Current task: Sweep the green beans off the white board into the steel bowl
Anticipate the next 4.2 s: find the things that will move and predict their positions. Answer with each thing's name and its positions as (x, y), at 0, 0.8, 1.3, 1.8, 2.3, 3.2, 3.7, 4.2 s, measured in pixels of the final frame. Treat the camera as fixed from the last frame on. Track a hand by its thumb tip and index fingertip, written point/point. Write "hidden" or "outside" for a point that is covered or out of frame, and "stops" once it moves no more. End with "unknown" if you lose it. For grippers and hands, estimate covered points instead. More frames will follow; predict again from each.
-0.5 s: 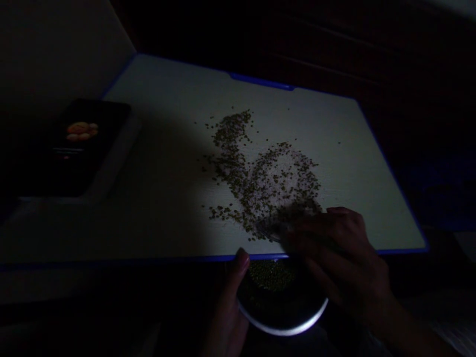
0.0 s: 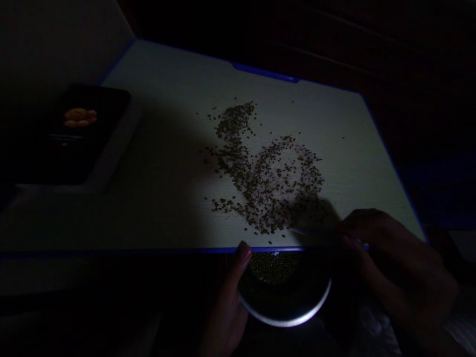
steel bowl: (284, 284) (274, 284) (272, 284) stops
small metal spoon: (318, 233) (307, 229) (285, 235) (284, 234) (298, 236) (280, 244) (273, 236) (266, 243)
left hand: (248, 242)/(244, 233) (235, 244)/(229, 233) (238, 244)/(231, 231) (236, 242)/(233, 234) (239, 244)/(237, 240) (239, 244)/(238, 242) (241, 244)/(236, 234) (238, 244)/(238, 240)
right hand: (339, 239)/(331, 239) (321, 243)/(312, 241) (303, 247)/(292, 243) (303, 244)/(291, 237) (314, 245)/(305, 244) (303, 255)/(293, 250) (299, 249)/(286, 241) (303, 265)/(283, 260)

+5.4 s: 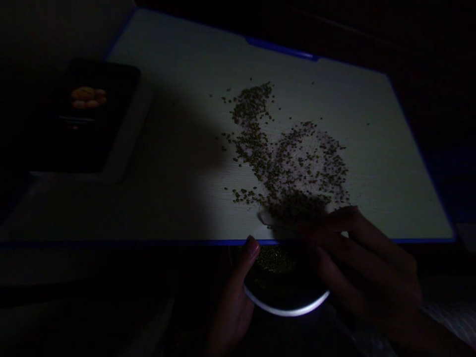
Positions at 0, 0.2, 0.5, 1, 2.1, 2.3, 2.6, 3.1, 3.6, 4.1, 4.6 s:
steel bowl: (287, 274) (287, 274) (286, 274) (288, 274) (291, 273) (293, 273) (292, 273) (300, 276) (310, 279) (313, 278) (315, 274)
small metal spoon: (280, 222) (277, 226) (280, 238) (308, 226) (321, 226) (322, 226) (309, 231) (323, 231) (334, 225) (332, 243) (346, 209)
left hand: (254, 237)/(241, 219) (254, 236)/(244, 218) (255, 237)/(245, 221) (254, 237)/(242, 222) (251, 236)/(246, 224) (255, 235)/(250, 224) (256, 234)/(253, 229) (263, 238)/(255, 225) (278, 243)/(253, 221) (284, 246)/(260, 222) (288, 234)/(265, 218)
right hand: (314, 245)/(298, 233) (311, 249)/(296, 237) (321, 257)/(303, 251) (335, 242)/(324, 235) (347, 243)/(337, 239) (346, 244)/(335, 237) (344, 251)/(331, 246) (362, 251)/(351, 249) (362, 239)/(353, 234) (372, 261)/(361, 255) (371, 227)/(364, 222)

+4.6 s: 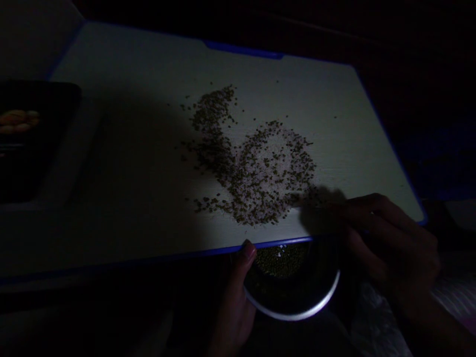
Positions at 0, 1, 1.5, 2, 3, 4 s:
steel bowl: (291, 276) (289, 276) (288, 275) (288, 276) (303, 274) (302, 270)
small metal spoon: (314, 206) (311, 222) (309, 222) (308, 224) (339, 217) (336, 189)
left hand: (256, 239)/(245, 222) (253, 247)/(242, 226) (252, 243)/(242, 225) (256, 245)/(243, 222) (268, 241)/(254, 223) (256, 233)/(248, 223)
right hand: (338, 222)/(329, 219) (338, 237)/(325, 235) (334, 235)/(318, 231) (332, 235)/(318, 233) (367, 232)/(361, 229) (354, 202)/(346, 196)

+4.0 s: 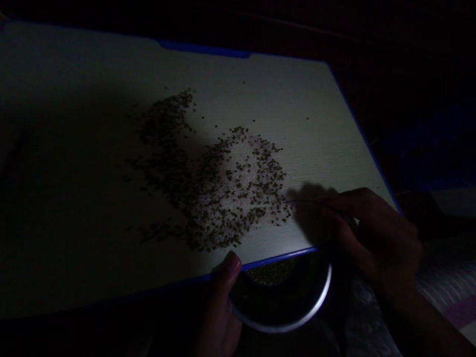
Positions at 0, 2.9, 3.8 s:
small metal spoon: (306, 201) (309, 242) (309, 230)
right hand: (326, 214)/(317, 209) (336, 252)/(324, 249) (334, 244)/(327, 242)

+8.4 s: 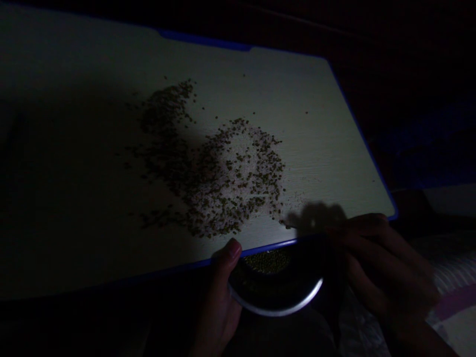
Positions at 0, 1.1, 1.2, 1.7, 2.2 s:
small metal spoon: (308, 229) (307, 215) (309, 208) (304, 225) (308, 214)
right hand: (336, 245)/(324, 238) (334, 230)/(323, 222) (334, 226)/(325, 217) (336, 237)/(322, 234) (334, 228)/(322, 222)

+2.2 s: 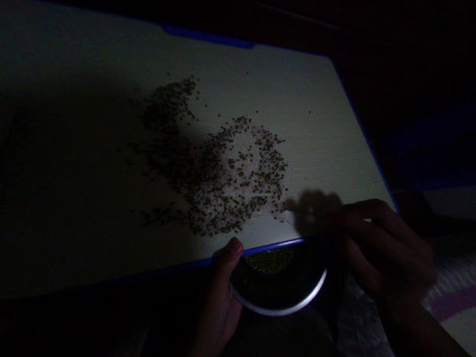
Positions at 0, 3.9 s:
small metal spoon: (309, 213) (291, 242)
left hand: (236, 242)/(225, 224) (235, 241)/(239, 234)
right hand: (336, 228)/(323, 221) (326, 258)/(312, 255)

